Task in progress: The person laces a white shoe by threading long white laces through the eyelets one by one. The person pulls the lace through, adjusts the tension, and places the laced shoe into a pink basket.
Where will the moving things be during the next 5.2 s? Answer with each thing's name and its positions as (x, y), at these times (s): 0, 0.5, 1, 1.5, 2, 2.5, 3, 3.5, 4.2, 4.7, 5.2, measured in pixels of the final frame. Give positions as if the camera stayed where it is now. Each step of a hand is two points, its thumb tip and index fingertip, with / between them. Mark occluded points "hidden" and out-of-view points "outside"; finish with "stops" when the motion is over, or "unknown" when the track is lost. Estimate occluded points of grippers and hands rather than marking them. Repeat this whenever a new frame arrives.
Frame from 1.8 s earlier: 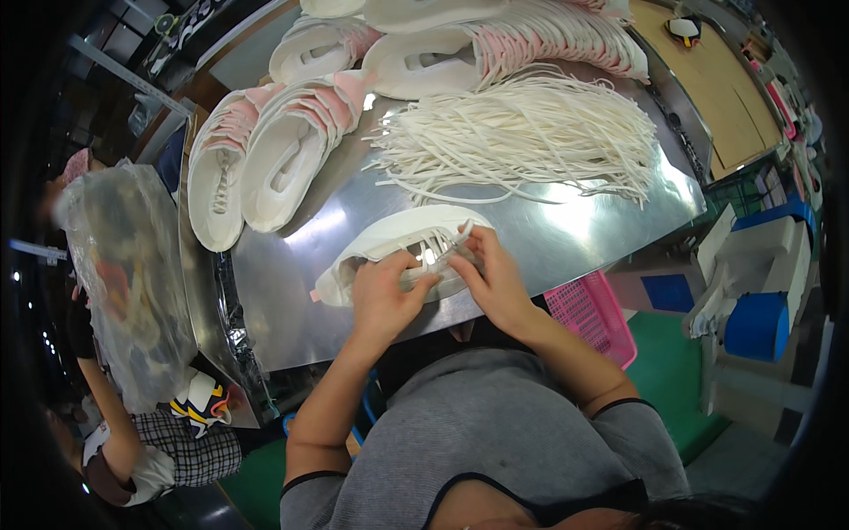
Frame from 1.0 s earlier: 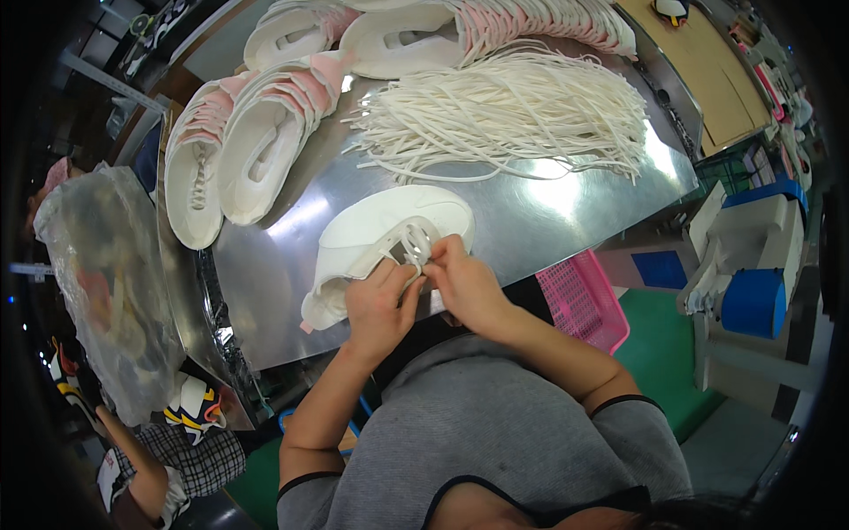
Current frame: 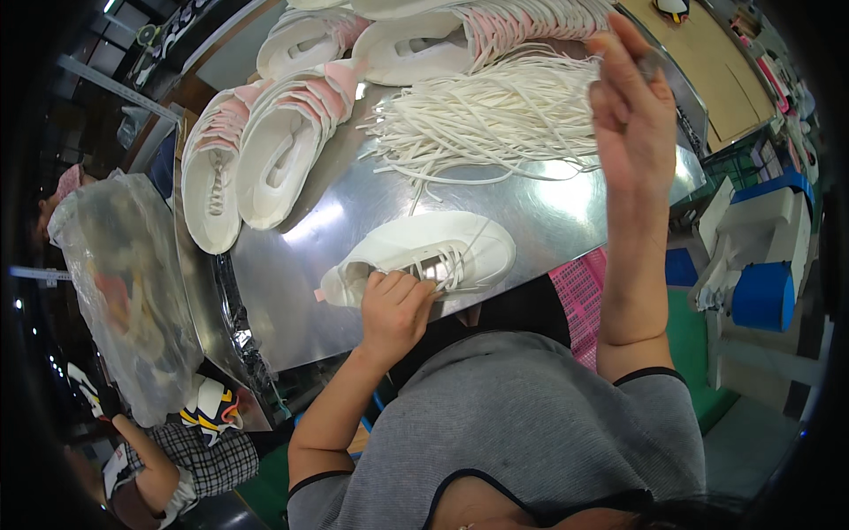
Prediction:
white shoe upper with pink heel tab: (418, 257) (404, 264) (398, 266) (409, 262) (412, 266) (411, 261) (421, 246) (411, 262) (406, 264) stops
white shoelace: (447, 265) (437, 263) (430, 270) (438, 272) (441, 273) (428, 258) (435, 248) (430, 255) stops
small metal lacing hook tool: (647, 64) (460, 221) (428, 236) (434, 251) (452, 233) (454, 249) (456, 265) (458, 280) (450, 259) (461, 281) (452, 281)
left hand: (433, 294)/(432, 287) (420, 279)/(406, 253) (417, 261)/(395, 242) (421, 266)/(398, 247) (417, 276)/(402, 247) (418, 273)/(407, 238) (410, 241)/(403, 222) (414, 300)/(402, 280) (418, 292)/(409, 278) (421, 284)/(410, 272) (424, 292)/(418, 277)
right hand: (619, 56)/(608, 24) (438, 237)/(433, 232) (414, 247)/(415, 242) (446, 261)/(449, 252) (463, 247)/(462, 234) (450, 262)/(440, 248) (432, 313)/(422, 306) (438, 287)/(438, 283) (427, 265)/(429, 264) (452, 284)/(459, 276) (446, 287)/(455, 282)

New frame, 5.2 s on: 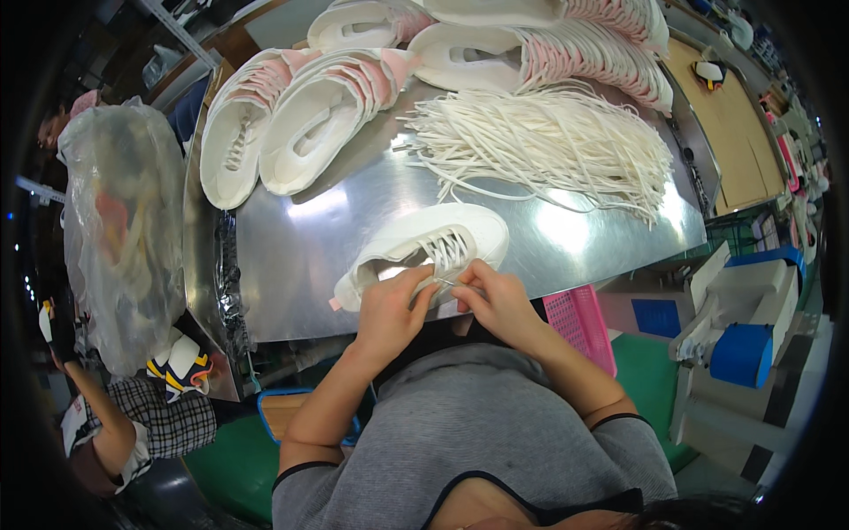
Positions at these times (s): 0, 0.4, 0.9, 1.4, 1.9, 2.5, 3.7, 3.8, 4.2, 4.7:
white shoe upper with pink heel tab: (421, 256) (427, 268) (430, 276) (427, 275) (431, 278) (437, 279) (444, 290) stops
white shoelace: (444, 254) (450, 264) (443, 272) (448, 271) (450, 276) (459, 283) (467, 297) (467, 295) (475, 310) (470, 301)
small metal lacing hook tool: (462, 285) (501, 274) (468, 242) (468, 243) (475, 275) hidden hidden hidden (495, 269) hidden
left hand: (433, 289)/(431, 273) (432, 299)/(433, 280) (409, 298)/(426, 295) (421, 295)/(428, 293) (424, 297)/(433, 292) (429, 305)/(438, 303) (435, 316)/(444, 312) (434, 315)/(443, 312) (443, 323)/(450, 322) (438, 319)/(447, 316)
right hand: (455, 289)/(464, 286) (489, 290)/(493, 286) (456, 251)/(459, 244) (461, 255)/(465, 247) (480, 278)/(468, 273) (487, 277)/(471, 268) (493, 291)/(478, 286) (492, 289)/(478, 283) (492, 269)/(482, 262) (497, 298)/(482, 295)

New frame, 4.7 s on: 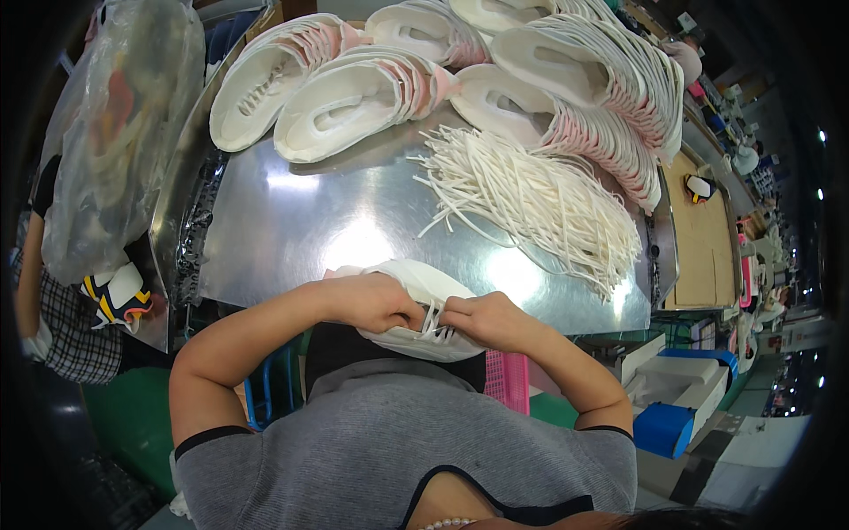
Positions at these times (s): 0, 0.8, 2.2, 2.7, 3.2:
white shoe upper with pink heel tab: (414, 309) (414, 298) (405, 289) (408, 282) (381, 300)
white shoelace: (434, 322) (430, 309) (420, 297) (424, 290) (409, 309)
small metal lacing hook tool: hidden hidden (443, 314) (462, 267) (462, 279)
left hand: (401, 330)/(409, 329) (399, 321)/(399, 317) (395, 311)/(393, 299) (407, 266)/(401, 228) (316, 311)/(305, 298)
right hand: (458, 326)/(445, 320) (426, 339)/(426, 327) (430, 320)/(434, 311) (447, 267)/(447, 262) (441, 279)/(444, 274)

